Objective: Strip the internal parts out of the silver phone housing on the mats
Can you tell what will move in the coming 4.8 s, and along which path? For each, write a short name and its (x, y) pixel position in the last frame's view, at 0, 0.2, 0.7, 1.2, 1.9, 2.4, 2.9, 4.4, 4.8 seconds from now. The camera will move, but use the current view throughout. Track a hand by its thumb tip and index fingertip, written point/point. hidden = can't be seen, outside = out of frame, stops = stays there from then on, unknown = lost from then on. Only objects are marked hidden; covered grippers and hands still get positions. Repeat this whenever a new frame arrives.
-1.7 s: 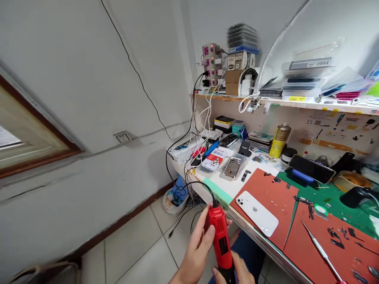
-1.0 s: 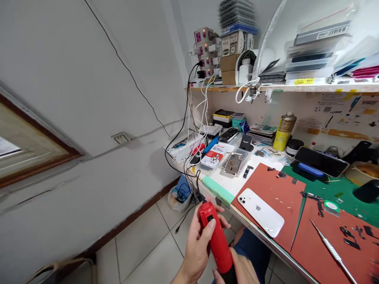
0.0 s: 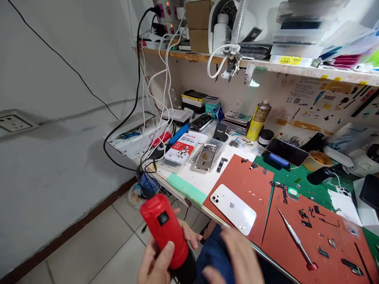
red corded heat gun: (168, 234) (156, 223) (128, 191) (153, 162) (195, 172) (200, 171) (202, 171) (209, 172) (206, 172)
silver-white phone housing: (233, 209) (230, 210) (245, 218) (245, 224) (236, 222) (235, 220) stops
left hand: (171, 237)/(176, 216) (157, 219)/(163, 201) (133, 196)/(150, 189) (152, 163)/(162, 154) (196, 178)/(204, 171) (202, 182)/(210, 174) (205, 182)/(212, 172) (210, 184)/(216, 169) (208, 183)/(213, 167)
right hand: (218, 245)/(232, 219) (233, 230)/(241, 206) (261, 220)/(244, 224) (264, 238)/(249, 232) (249, 243)/(245, 219) (246, 241)/(245, 215) (246, 239)/(246, 214) (247, 238)/(249, 212) (247, 239)/(248, 212)

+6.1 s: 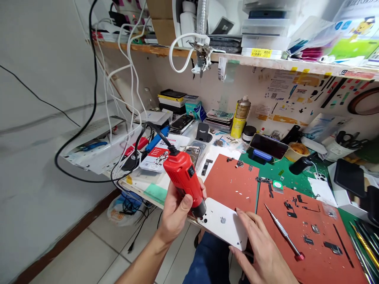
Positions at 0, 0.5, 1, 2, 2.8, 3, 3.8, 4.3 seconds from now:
red corded heat gun: (185, 181) (189, 180) (184, 183) (186, 184) (180, 188) (179, 189) (186, 186) (186, 186)
left hand: (189, 193)/(194, 178) (192, 193)/(198, 177) (188, 198)/(194, 183) (189, 195)/(193, 179) (177, 180)/(185, 171) (186, 176)/(181, 172) (193, 170)/(187, 168) (193, 171)/(186, 166)

